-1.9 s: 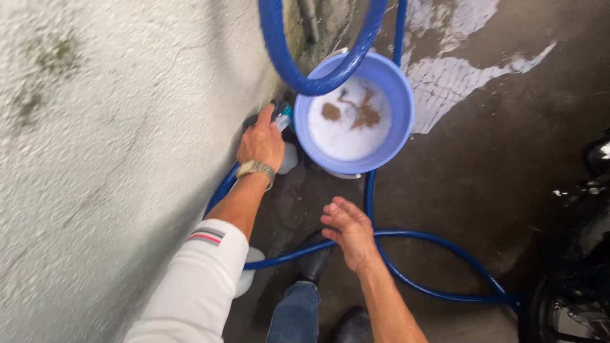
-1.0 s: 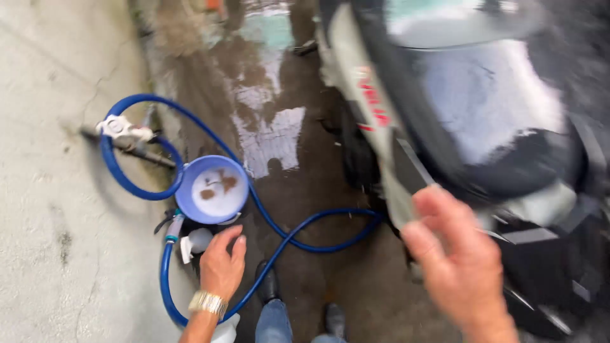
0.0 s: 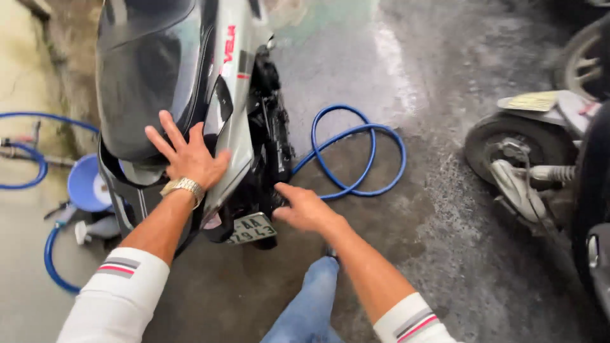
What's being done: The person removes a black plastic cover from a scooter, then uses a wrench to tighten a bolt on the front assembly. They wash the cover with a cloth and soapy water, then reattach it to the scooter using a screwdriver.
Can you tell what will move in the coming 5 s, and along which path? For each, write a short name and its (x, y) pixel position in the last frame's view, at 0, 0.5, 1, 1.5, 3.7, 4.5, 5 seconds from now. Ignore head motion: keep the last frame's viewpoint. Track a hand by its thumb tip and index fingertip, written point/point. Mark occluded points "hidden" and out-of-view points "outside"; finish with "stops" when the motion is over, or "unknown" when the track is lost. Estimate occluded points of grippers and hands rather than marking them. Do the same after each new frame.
blue water hose: (348, 191) (348, 191) (348, 191) (309, 239) (289, 229) (289, 229) hidden
left hand: (228, 155)/(201, 126) (221, 163)/(202, 144) (286, 246)/(277, 229) (319, 263)/(299, 260) (248, 28)/(213, 2) outside outside
right hand: (274, 212)/(277, 184) (337, 210)/(337, 198) (344, 198)/(344, 184) (301, 244)/(303, 240) (453, 101)/(454, 97) outside (285, 24)/(275, 21)

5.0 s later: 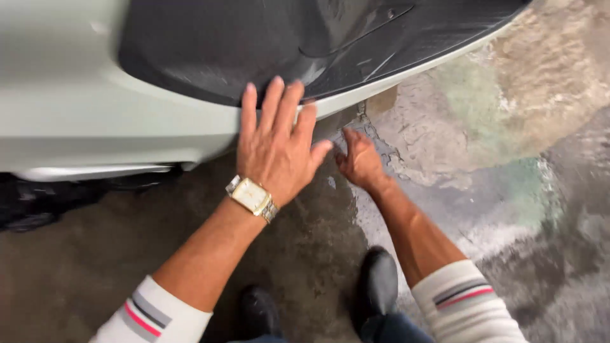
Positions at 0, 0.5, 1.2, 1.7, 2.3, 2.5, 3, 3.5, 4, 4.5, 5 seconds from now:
black plastic cover: hidden hidden (371, 129) (347, 174) (346, 193) (341, 207) (339, 192) (354, 199) stops
red-handled screwdriver: hidden hidden (333, 150) (333, 150) (285, 167) (245, 172) (158, 176) stops
yellow T-handle socket wrench: hidden hidden (342, 148) (342, 148) (332, 173) (306, 187) (279, 210) stops
black rear-view mirror: hidden hidden hidden hidden hidden hidden hidden (403, 41) (409, 28) (406, 48) (413, 71)
left hand: (329, 144)/(312, 102) (302, 101)/(303, 87) (316, 125)/(320, 103) (302, 188)/(268, 196) (310, 179)/(274, 157) (280, 196)/(254, 177) (326, 200)/(318, 183) (367, 112)/(354, 90) (400, 44)/(383, 28) (381, 68)/(377, 46) (382, 90)/(394, 61)
right hand: (338, 154)/(342, 132) (292, 96)/(289, 82) (329, 170)/(324, 171) (321, 236)/(318, 229) (367, 203)/(363, 204) (368, 211)/(368, 212) (370, 210)/(378, 197) (441, 149)/(460, 125) (445, 147)/(472, 116) (450, 145)/(475, 117) (448, 143)/(477, 114)

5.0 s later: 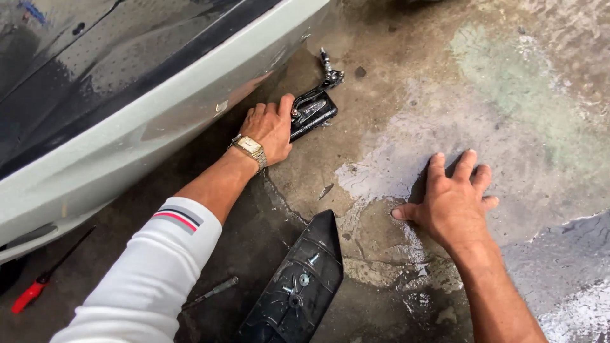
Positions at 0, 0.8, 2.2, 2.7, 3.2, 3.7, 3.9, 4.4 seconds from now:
black rear-view mirror: (310, 110) (211, 231) (129, 308) (147, 342) hidden hidden hidden hidden
silver open-end wrench: hidden (239, 235) (157, 303) outside hidden hidden hidden hidden
left hand: (286, 143)/(288, 101) (214, 237)/(224, 216) (132, 319)/(147, 315) outside unknown
right hand: (393, 215)/(440, 159) (387, 213)/(432, 174) (189, 340)/(240, 279) (167, 279)/(181, 267) unknown

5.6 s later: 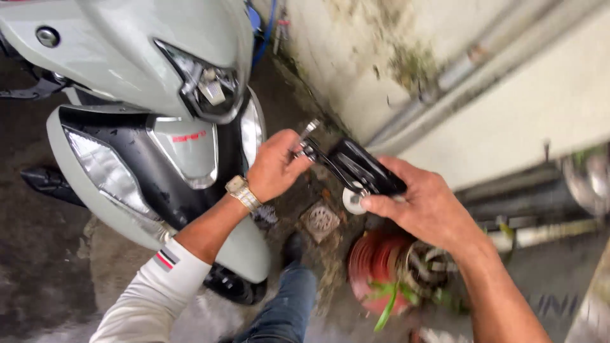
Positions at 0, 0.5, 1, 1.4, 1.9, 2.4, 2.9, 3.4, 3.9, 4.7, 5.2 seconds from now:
black rear-view mirror: (362, 170) (348, 2) outside outside outside outside outside outside outside outside outside
silver open-end wrench: (303, 136) (313, 0) outside outside outside outside (285, 0) outside (245, 9) outside outside
left hand: (309, 156)/(295, 154) (320, 16)/(306, 8) outside outside outside outside outside outside (267, 12)/(253, 6) (246, 12)/(244, 2) (259, 5)/outside
right hand: (360, 199)/(370, 163) (336, 21)/outside outside outside outside outside outside outside outside outside (263, 1)/outside

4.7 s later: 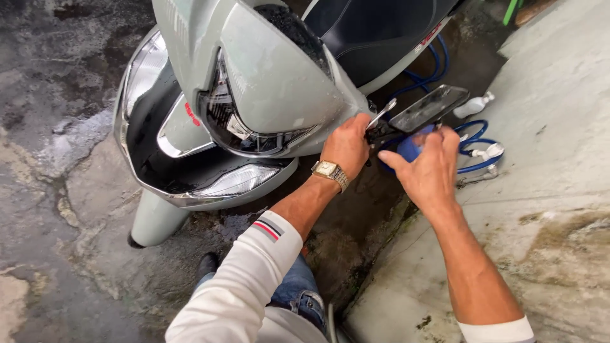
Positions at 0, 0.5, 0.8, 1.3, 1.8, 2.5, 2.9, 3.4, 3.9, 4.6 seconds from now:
black rear-view mirror: (424, 110) (387, 141) (400, 165) (396, 176) (380, 154) (428, 101) (391, 131) (382, 151) (398, 85) (415, 136)
silver open-end wrench: (378, 116) (367, 127) (329, 160) (366, 174) (350, 142) (363, 138) (360, 132) (343, 162) (362, 72) (358, 144)
left hand: (360, 138)/(365, 131) (370, 148)/(366, 130) (342, 162)/(349, 166) (394, 180)/(385, 169) (386, 151)/(365, 160) (378, 122)/(386, 124) (380, 119)/(384, 135) (353, 146)/(370, 137) (392, 61)/(382, 96) (377, 138)/(382, 139)
right hand: (386, 154)/(423, 142) (384, 152)/(389, 128) (365, 151)/(386, 152) (374, 145)/(391, 153) (415, 125)/(393, 93) (393, 107)/(392, 132) (390, 140)/(391, 109) (390, 118)/(386, 113) (390, 103)/(416, 40) (432, 121)/(435, 155)

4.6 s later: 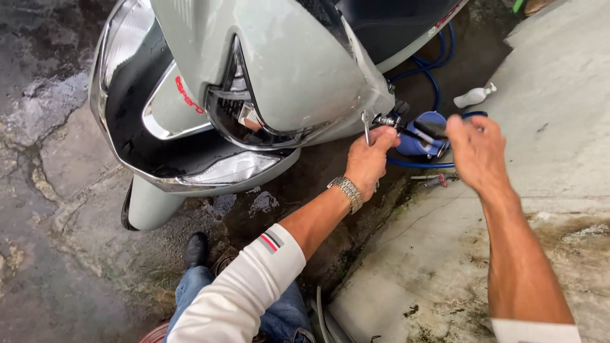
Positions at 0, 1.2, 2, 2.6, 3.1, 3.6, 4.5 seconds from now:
black rear-view mirror: (434, 131) (401, 172) (438, 76) (427, 137) (400, 160) (402, 156) (459, 100)
silver open-end wrench: (368, 135) (365, 167) (337, 142) (345, 144) (374, 164) (381, 158) (347, 3)
left hand: (391, 131)/(395, 132) (382, 161)/(382, 180) (356, 150)/(356, 145) (363, 150)/(364, 149) (410, 191)/(397, 140) (417, 188)/(393, 144) (328, 1)/outside
right hand: (457, 117)/(452, 154) (410, 164)/(376, 139) (426, 72)/(424, 94) (407, 132)/(422, 133) (418, 108)/(386, 136) (412, 141)/(400, 111) (406, 145)/(451, 102)

